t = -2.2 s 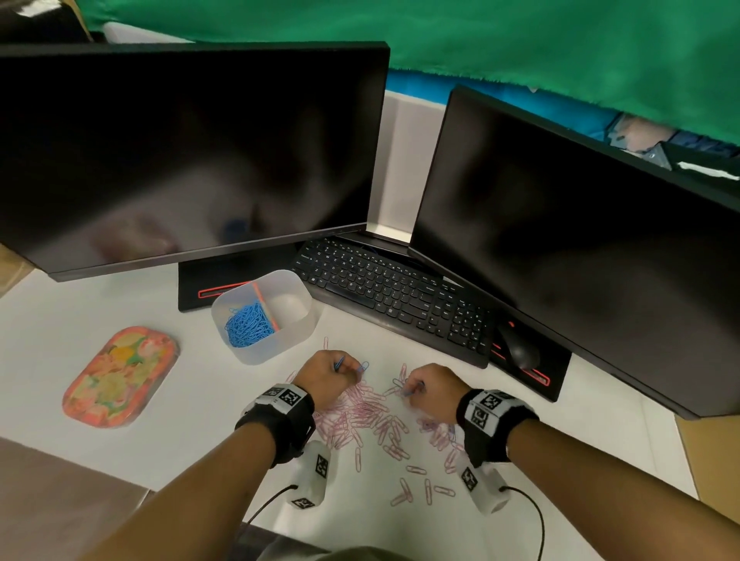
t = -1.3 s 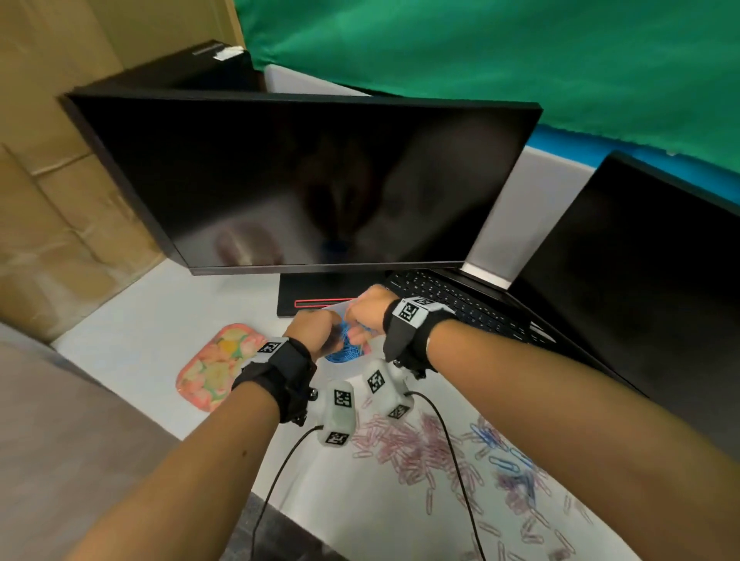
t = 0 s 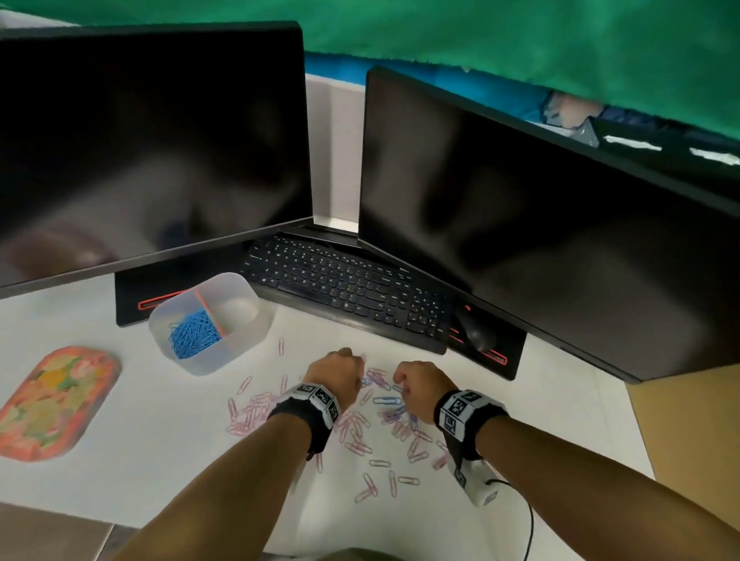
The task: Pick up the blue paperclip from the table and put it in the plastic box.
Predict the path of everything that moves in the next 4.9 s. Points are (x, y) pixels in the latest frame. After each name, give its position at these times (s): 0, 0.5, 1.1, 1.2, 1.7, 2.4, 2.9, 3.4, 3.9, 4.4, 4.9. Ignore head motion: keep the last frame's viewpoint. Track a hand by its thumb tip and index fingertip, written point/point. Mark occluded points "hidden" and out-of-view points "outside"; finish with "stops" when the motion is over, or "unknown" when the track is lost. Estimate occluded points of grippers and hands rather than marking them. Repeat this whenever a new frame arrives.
bunch of blue paperclips: hidden (360, 367) (372, 373) (374, 375) (385, 380) (385, 383) (364, 369) (344, 356) (316, 354) (308, 350) (299, 347)
left hand: (358, 374)/(357, 372) (354, 366)/(368, 361) (382, 396)/(386, 396) (379, 393)/(383, 397) (373, 377)/(386, 385) (382, 374)/(382, 382) (381, 404)/(383, 409) (335, 362)/(355, 354) (321, 347)/(328, 349) (312, 343)/(318, 346) (309, 331)/(310, 342)
right hand: (411, 390)/(395, 380) (412, 377)/(400, 368) (417, 405)/(415, 410) (422, 406)/(414, 409) (419, 403)/(412, 406) (429, 407)/(426, 395) (441, 401)/(441, 401) (399, 381)/(397, 384) (387, 380)/(388, 384) (393, 393)/(392, 389) (389, 387)/(379, 379)

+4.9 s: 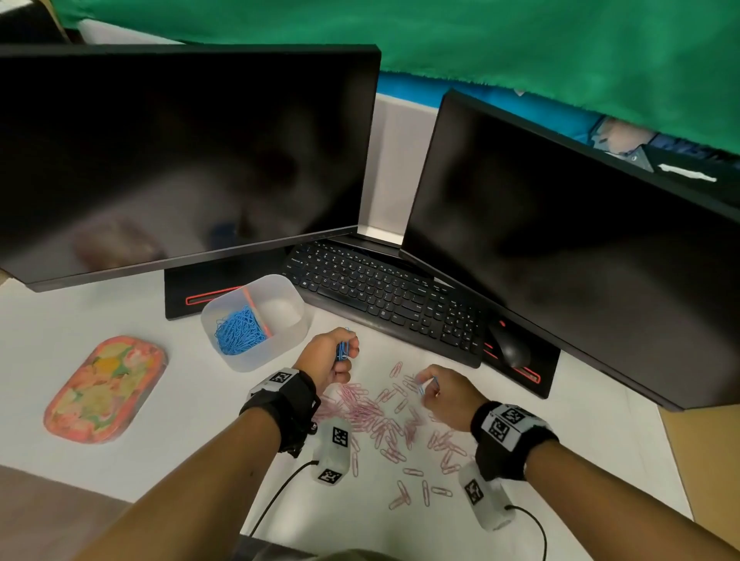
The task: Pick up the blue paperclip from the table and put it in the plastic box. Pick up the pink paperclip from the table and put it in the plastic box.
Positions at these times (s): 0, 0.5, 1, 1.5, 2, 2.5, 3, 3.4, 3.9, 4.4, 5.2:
bunch of blue paperclips: (342, 350) (245, 333) (245, 332) hidden hidden hidden hidden hidden hidden hidden hidden
pile of pink paperclips: (375, 419) (375, 419) (375, 419) (375, 419) (380, 414) (386, 415) (369, 418) (378, 420) (375, 421) (374, 420) (375, 402)
left hand: (352, 335)/(354, 346) (250, 313)/(259, 314) (238, 301)/(252, 297) (313, 453)/(291, 378) (380, 449)/(365, 374) (380, 428)/(379, 368) (318, 469)/(319, 380) (355, 475)/(340, 393) (324, 459)/(315, 398) (336, 434)/(340, 409) (349, 410)/(357, 411)
right hand: (426, 396)/(416, 387) (271, 328)/(268, 334) (268, 308)/(263, 308) (456, 428)/(478, 397) (389, 444)/(412, 398) (403, 402)/(422, 368) (410, 457)/(433, 397) (393, 498)/(441, 425) (423, 491)/(434, 472) (386, 453)/(407, 447) (397, 417)/(392, 420)

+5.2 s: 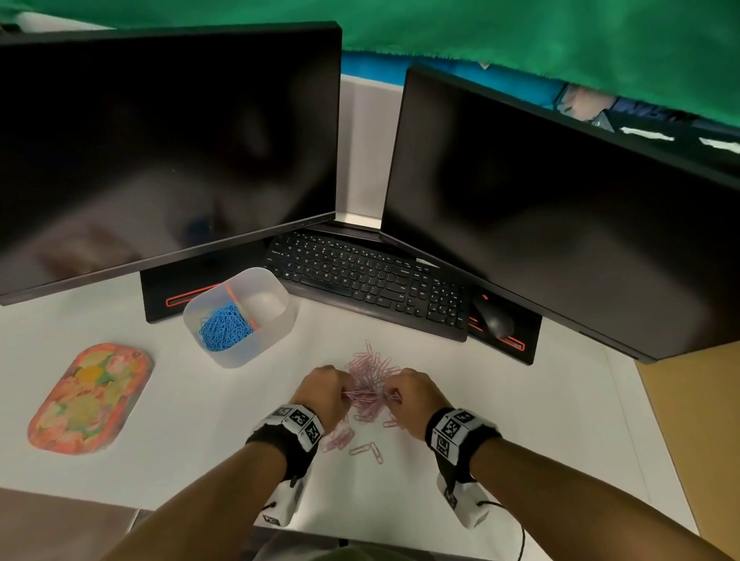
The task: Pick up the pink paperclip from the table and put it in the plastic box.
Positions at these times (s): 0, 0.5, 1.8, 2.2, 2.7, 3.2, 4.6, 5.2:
pile of pink paperclips: (368, 384) (379, 390) (363, 408) (363, 408) (363, 408) (362, 395) (376, 403) (374, 406)
left hand: (343, 394)/(352, 395) (362, 401)/(380, 389) (272, 298)/(274, 299) (220, 288)/(237, 277) (234, 324)/(253, 323) (328, 396)/(328, 347) (362, 401)/(363, 397) (355, 389)/(352, 394)
right hand: (391, 396)/(387, 400) (399, 393)/(385, 398) (363, 349)/(356, 347) (284, 300)/(273, 302) (289, 293)/(274, 290) (374, 370)/(371, 335) (372, 413)/(379, 398) (386, 394)/(395, 399)

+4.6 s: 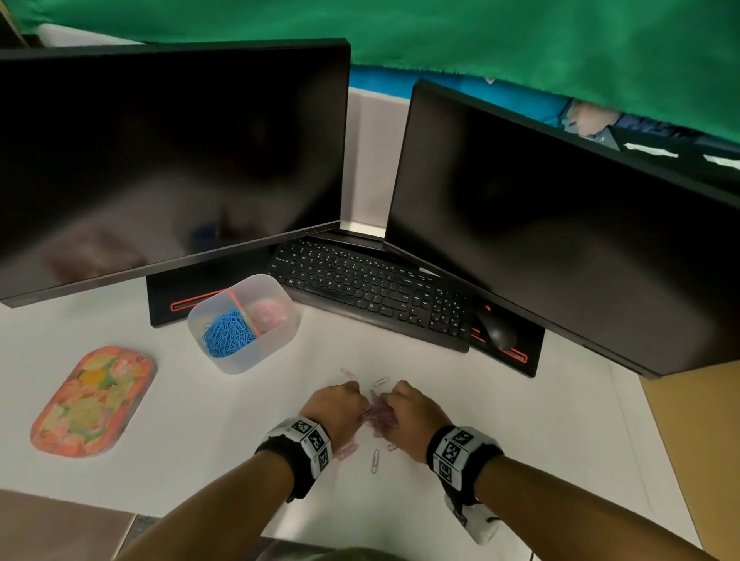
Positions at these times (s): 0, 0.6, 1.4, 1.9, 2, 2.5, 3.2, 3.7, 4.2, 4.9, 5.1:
pile of pink paperclips: (377, 413) (374, 416) (358, 422) (358, 422) (358, 422) (358, 422) (372, 425) (368, 433) (365, 432) (375, 431) (374, 429)
left hand: (363, 410)/(364, 407) (356, 398)/(353, 403) (263, 299)/(270, 297) (242, 317)/(256, 316) (245, 334)/(256, 334) (293, 398)/(300, 376) (333, 436)/(366, 404) (347, 454)/(363, 394) (351, 442)/(351, 415) (378, 473)/(359, 404) (372, 457)/(356, 403)
right hand: (372, 423)/(380, 408) (387, 404)/(396, 409) (385, 395)/(384, 391) (286, 311)/(296, 318) (272, 300)/(285, 305) (344, 321)/(335, 318) (401, 416)/(387, 378) (393, 443)/(379, 393) (404, 448)/(405, 410) (429, 449)/(427, 442) (392, 432)/(390, 428)

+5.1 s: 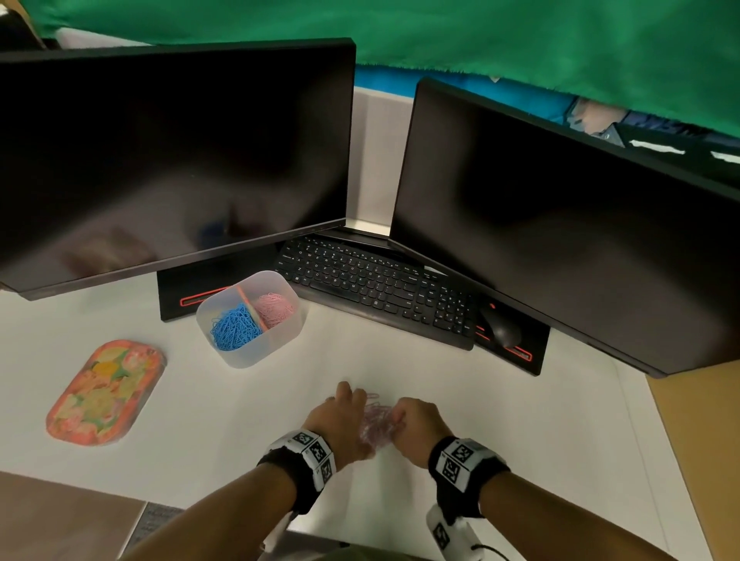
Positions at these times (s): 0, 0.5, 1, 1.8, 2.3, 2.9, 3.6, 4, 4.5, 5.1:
pile of pink paperclips: (377, 423) (366, 422) (366, 411) (360, 415) (360, 415) (360, 415) (364, 420) (365, 414) (357, 411) (358, 400)
left hand: (375, 452)/(360, 399) (357, 444)/(357, 403) (345, 408)/(349, 406) (299, 324)/(301, 325) (261, 296)/(261, 294) (293, 368)/(300, 357) (331, 433)/(342, 380) (357, 423)/(358, 398) (352, 406)/(352, 408) (349, 383)/(354, 383)
right hand: (395, 427)/(393, 423) (369, 438)/(363, 401) (380, 400)/(372, 399) (372, 378)/(366, 378) (316, 307)/(310, 314) (315, 292)/(302, 300) (402, 416)/(389, 377) (364, 428)/(368, 403) (358, 411)/(364, 412) (358, 393)/(359, 393)

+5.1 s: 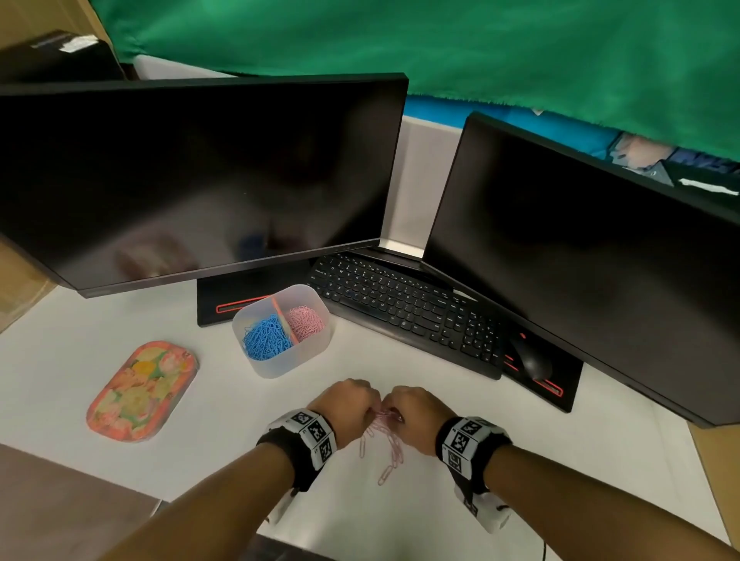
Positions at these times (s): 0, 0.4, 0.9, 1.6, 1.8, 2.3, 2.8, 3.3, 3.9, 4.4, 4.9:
pile of pink paperclips: (382, 421) (356, 355) (310, 314) (306, 320) stops
small bunch of pink paperclips: hidden (381, 437) (381, 437) (375, 435) (377, 454) (387, 452) (385, 446) (387, 442) (390, 439) (384, 429) (378, 427)
left hand: (374, 403)/(380, 404) (350, 349)/(351, 353) (302, 308)/(308, 309) (329, 327)/(339, 332) (345, 393)/(357, 386) (374, 444)/(374, 439) (377, 448)/(377, 415) (380, 435)/(372, 431) (381, 430)/(379, 429) (378, 422)/(375, 432) (376, 419)/(374, 421)
right hand: (383, 414)/(383, 414) (357, 359)/(365, 370) (315, 315)/(317, 310) (391, 426)/(356, 398) (400, 453)/(365, 433) (394, 458)/(393, 443) (378, 478)/(387, 420) (384, 448)/(390, 435) (386, 444)/(393, 435) (388, 424)/(391, 424) (384, 421)/(386, 420)

